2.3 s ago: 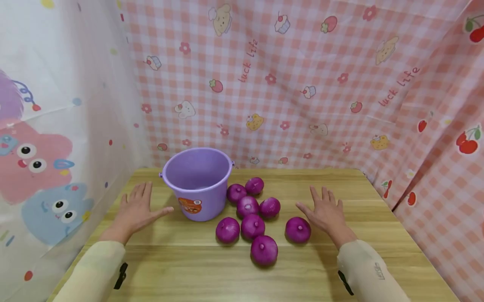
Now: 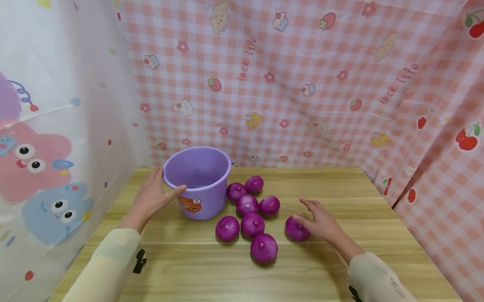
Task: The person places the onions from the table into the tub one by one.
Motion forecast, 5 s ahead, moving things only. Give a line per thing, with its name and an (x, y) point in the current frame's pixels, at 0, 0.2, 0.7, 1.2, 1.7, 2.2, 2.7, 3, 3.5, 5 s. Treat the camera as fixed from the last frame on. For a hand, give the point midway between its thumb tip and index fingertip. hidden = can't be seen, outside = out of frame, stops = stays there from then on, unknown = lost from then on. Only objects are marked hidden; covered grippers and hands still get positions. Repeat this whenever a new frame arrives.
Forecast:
purple onion: (297, 228) (297, 228) (297, 228) (298, 228) (298, 228) (298, 226) (292, 214) (286, 205) (275, 190) (231, 159)
right hand: (294, 205) (295, 209) (295, 219) (295, 223) (295, 222) (295, 221) (290, 209) (285, 202) (274, 186) (230, 158)

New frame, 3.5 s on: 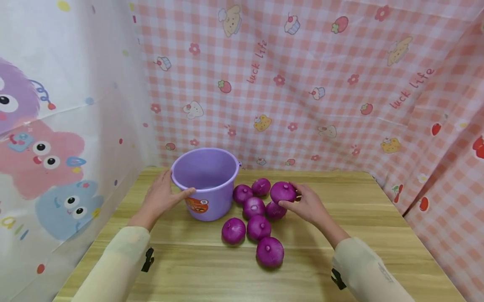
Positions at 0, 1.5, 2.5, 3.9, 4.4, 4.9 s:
purple onion: (283, 193) (239, 161) (215, 162) (202, 185) stops
right hand: (281, 190) (238, 160) (214, 161) (215, 161) (220, 160) (233, 158)

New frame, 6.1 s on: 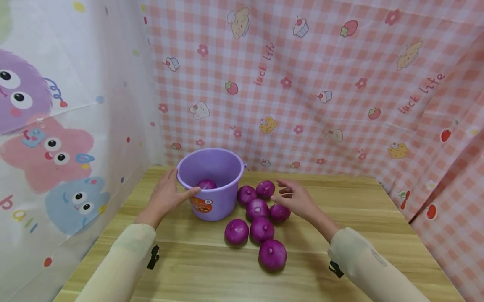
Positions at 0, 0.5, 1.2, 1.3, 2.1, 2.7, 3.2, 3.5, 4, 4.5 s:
purple onion: (273, 255) (273, 255) (273, 255) (273, 255) (272, 254) (273, 252) (274, 243) (274, 235) (272, 218) (271, 201)
right hand: (272, 187) (276, 207) (275, 238) (275, 240) (270, 247) (271, 244) (272, 235) (272, 228) (271, 212) (270, 196)

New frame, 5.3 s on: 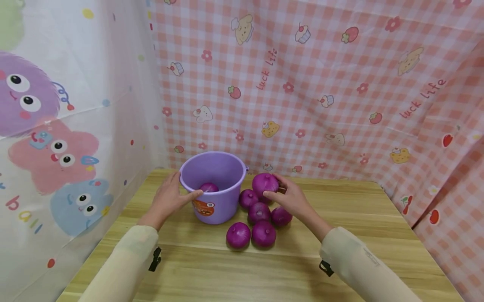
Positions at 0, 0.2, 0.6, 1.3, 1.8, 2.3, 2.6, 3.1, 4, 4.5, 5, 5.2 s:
purple onion: (265, 185) (262, 179) (258, 171) (246, 162) (232, 162) (223, 164) (223, 165) hidden hidden hidden hidden hidden
right hand: (265, 181) (262, 176) (258, 167) (246, 159) (233, 158) (226, 161) (225, 162) (226, 162) (231, 162) (243, 160) (254, 162) (260, 163)

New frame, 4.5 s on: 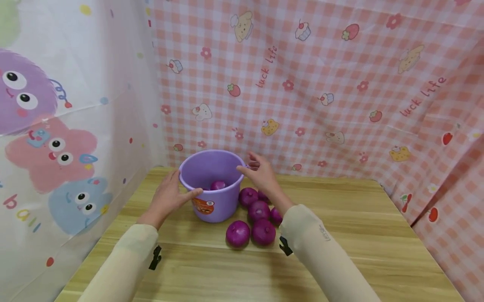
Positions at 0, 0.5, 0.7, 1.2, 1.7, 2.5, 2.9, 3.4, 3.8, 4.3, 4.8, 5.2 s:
right hand: (242, 158) (253, 161) (259, 162) (273, 170) (284, 179) (285, 192) (282, 197) (280, 203) stops

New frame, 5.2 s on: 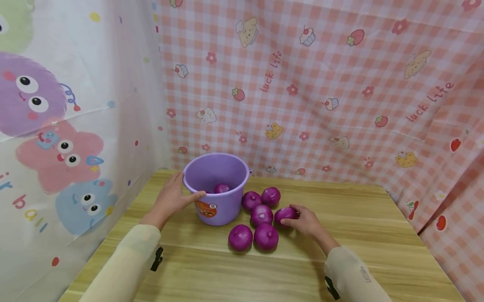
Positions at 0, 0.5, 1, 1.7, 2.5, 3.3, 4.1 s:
purple onion: (285, 216) (285, 211) (285, 205) (284, 195) (278, 182) (268, 171) (248, 162)
right hand: (283, 210) (283, 204) (284, 198) (284, 189) (277, 177) (269, 166) (250, 158)

